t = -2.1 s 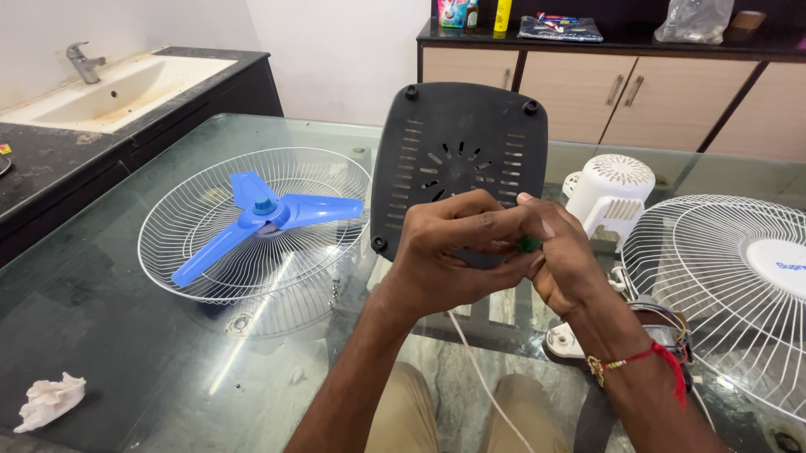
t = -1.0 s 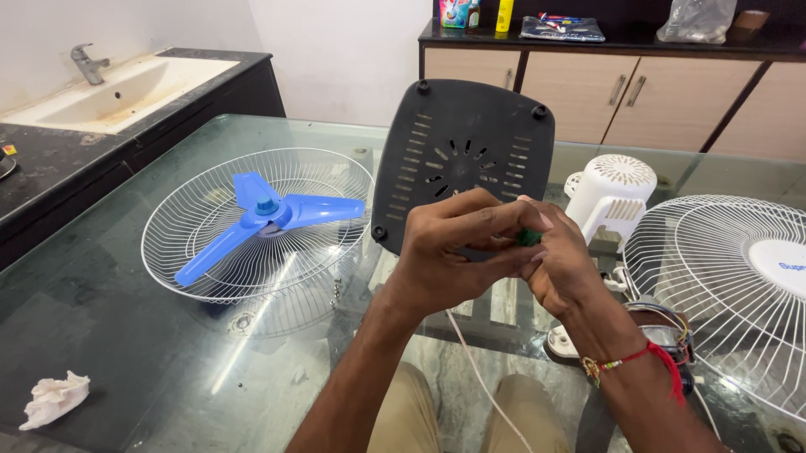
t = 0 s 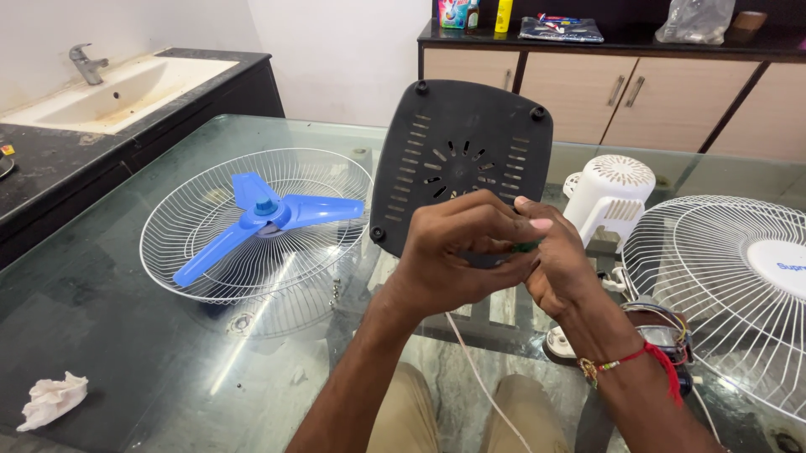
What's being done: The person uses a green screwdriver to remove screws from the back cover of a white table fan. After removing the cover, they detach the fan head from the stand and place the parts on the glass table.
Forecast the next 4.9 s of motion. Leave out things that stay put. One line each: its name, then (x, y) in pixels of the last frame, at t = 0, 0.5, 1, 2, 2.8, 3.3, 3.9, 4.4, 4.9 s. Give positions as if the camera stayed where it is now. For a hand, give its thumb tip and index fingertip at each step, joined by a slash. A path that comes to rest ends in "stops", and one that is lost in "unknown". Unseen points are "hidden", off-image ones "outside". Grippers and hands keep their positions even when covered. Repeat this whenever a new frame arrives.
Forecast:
white fan stand with black base plate: (461, 170) (469, 168) (461, 169) (457, 174) (474, 175) (463, 190) (465, 227) (469, 239) (465, 236)
green screwdriver: (525, 245) (518, 232) (527, 238) (521, 248) (362, 154) (377, 204) hidden hidden hidden
left hand: (535, 258)/(540, 225) (530, 244)/(518, 224) (535, 251)/(535, 220) (531, 261)/(542, 225) (369, 163)/(382, 134) (410, 199)/(407, 214) (416, 258)/(402, 235) (413, 269)/(408, 237) (408, 260)/(400, 232)
right hand: (530, 208)/(520, 204) (537, 196)/(519, 207) (531, 198)/(512, 206) (522, 205)/(510, 206) (545, 188)/(526, 198) (536, 201)/(522, 210) (522, 253)/(516, 227) (518, 262)/(519, 239) (508, 267)/(508, 246)

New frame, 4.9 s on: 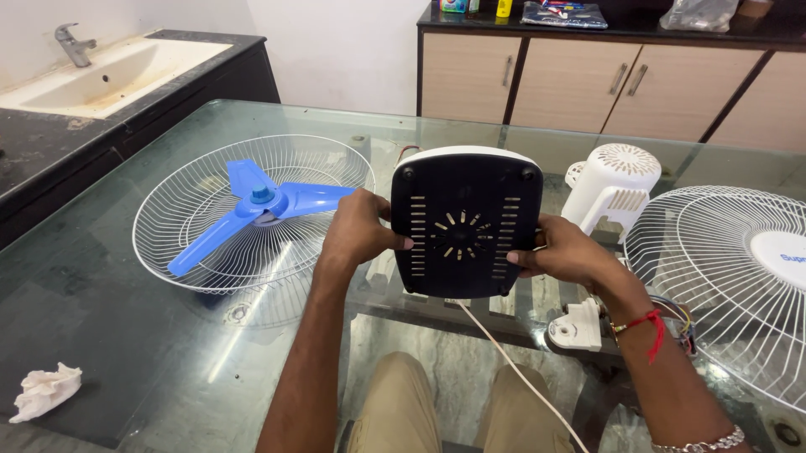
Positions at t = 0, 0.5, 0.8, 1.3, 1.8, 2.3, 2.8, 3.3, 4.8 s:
white fan stand with black base plate: (465, 224) (465, 223) (464, 224) (464, 224) (464, 224) (470, 225) (463, 232) (422, 263) (420, 264)
green screwdriver: hidden hidden hidden (525, 200) (585, 258) (592, 261) (557, 268) (515, 314) (504, 272)
left hand: (407, 248)/(398, 219) (401, 220)/(382, 195) (426, 184)/(452, 175) (519, 216)/(553, 160) (467, 197)/(460, 125) (430, 164)/(399, 135) (402, 157)/(414, 186) (372, 159)/(366, 198) (398, 205)/(404, 222)
right hand: (508, 255)/(509, 234) (531, 230)/(543, 212) (530, 219)/(532, 217) (552, 181)/(504, 212) (562, 232)/(560, 228) (577, 240)/(571, 226) (540, 240)/(532, 227) (486, 289)/(460, 271) (499, 315)/(493, 270)

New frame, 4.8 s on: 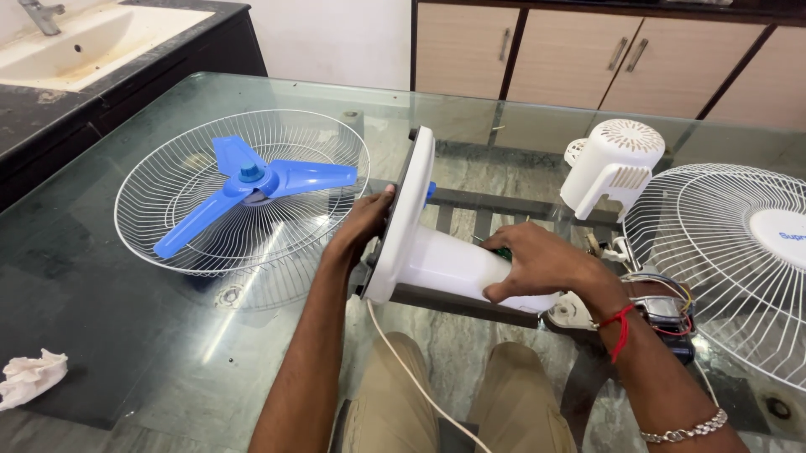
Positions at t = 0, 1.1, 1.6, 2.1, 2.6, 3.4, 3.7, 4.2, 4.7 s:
white fan stand with black base plate: (416, 245) (401, 243) (405, 247) (397, 244) (394, 241) stops
green screwdriver: (501, 253) (549, 230) (599, 236) (634, 285) (678, 396) (669, 398) stops
fan motor with white bracket: (645, 308) (645, 308) (645, 308) (645, 308) (645, 308) (645, 308) (645, 308) (611, 307) (615, 305)
left hand: (393, 185)/(398, 203) (509, 296)/(492, 258) (480, 306)/(472, 277) (480, 306)/(482, 264) (479, 308)/(482, 258) (478, 307)/(481, 257) (478, 306)/(482, 254) (475, 307)/(480, 254) (469, 313)/(478, 255)
right hand: (496, 296)/(490, 251) (539, 257)/(519, 221) (578, 248)/(582, 235) (645, 304)/(647, 296) (700, 420)/(707, 414) (669, 370)/(660, 345) (602, 340)/(582, 272) (582, 340)/(562, 287) (585, 334)/(563, 282)

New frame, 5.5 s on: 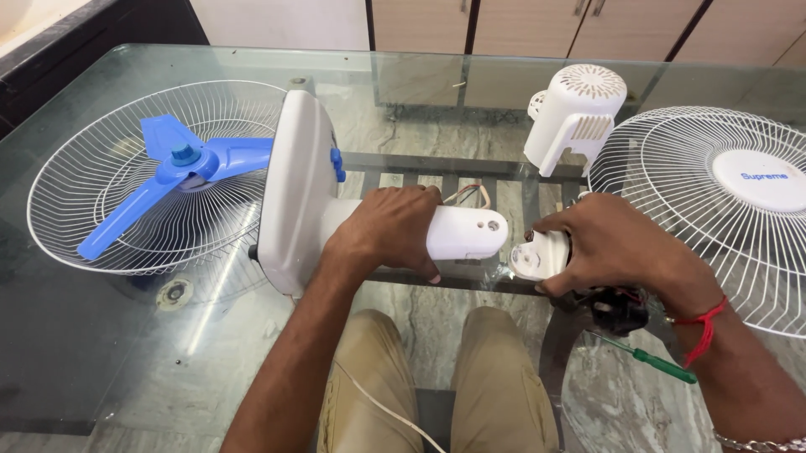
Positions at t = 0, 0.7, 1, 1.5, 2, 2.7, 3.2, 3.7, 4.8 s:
white fan stand with black base plate: (327, 216) (337, 215) (335, 215) (340, 215) (337, 220) (339, 223) (343, 219) (353, 210) (358, 208)
fan motor with white bracket: (594, 274) (592, 274) (591, 274) (590, 276) (584, 278) (581, 280) (574, 280) (571, 280) (586, 284)
left hand: (431, 280)/(427, 214) (447, 308)/(437, 225) (449, 306)/(431, 228) (473, 286)/(450, 234) (466, 296)/(448, 227) (451, 309)/(447, 244) (447, 309)/(450, 242) stops
right hand: (549, 289)/(531, 227) (535, 289)/(523, 228) (531, 286)/(525, 232) (527, 284)/(528, 235) (518, 293)/(515, 240) (518, 297)/(519, 258) (505, 298)/(512, 252) (501, 299)/(512, 256) (516, 302)/(506, 245)

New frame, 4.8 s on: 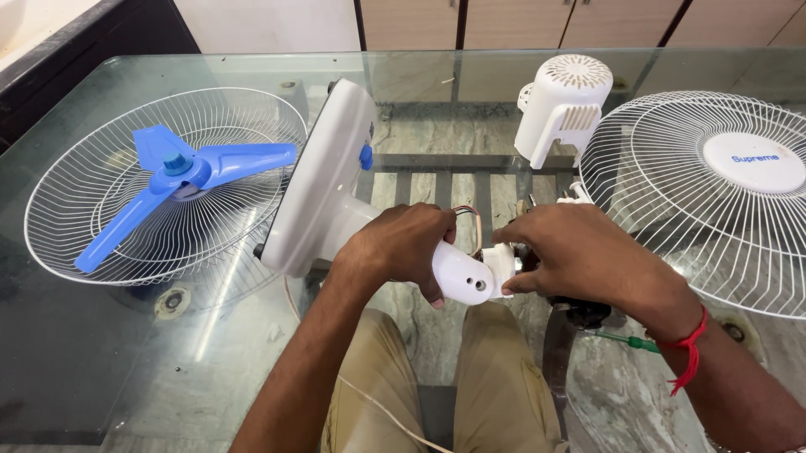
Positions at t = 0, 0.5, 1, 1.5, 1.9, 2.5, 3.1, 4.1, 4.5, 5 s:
left hand: (432, 311)/(441, 245) (434, 307)/(456, 237) (432, 310)/(444, 252) (431, 307)/(440, 250) (437, 293)/(440, 234) (438, 288)/(440, 233) (438, 282)/(442, 230) (434, 292)/(438, 238) stops
right hand: (504, 297)/(492, 241) (513, 295)/(489, 238) (521, 298)/(495, 245) (514, 300)/(493, 244) (506, 290)/(511, 231) (506, 287)/(512, 231) (508, 289)/(514, 234) (508, 293)/(506, 232) (503, 290)/(506, 234) (500, 305)/(498, 225)

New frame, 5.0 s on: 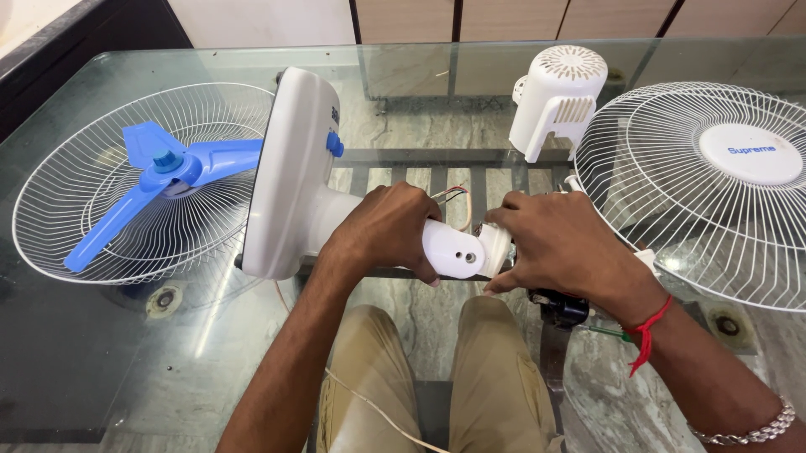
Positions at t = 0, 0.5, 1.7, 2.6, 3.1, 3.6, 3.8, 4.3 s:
metal bolt: hidden (583, 212) (581, 212) (486, 257) (478, 257) (474, 257) stops
right hand: (493, 300)/(491, 219) (565, 199)/(576, 176) (591, 215)/(581, 207) (500, 264)/(479, 244) (486, 264)/(477, 244) (473, 265)/(466, 238) (475, 261)/(467, 244) (477, 271)/(467, 255)

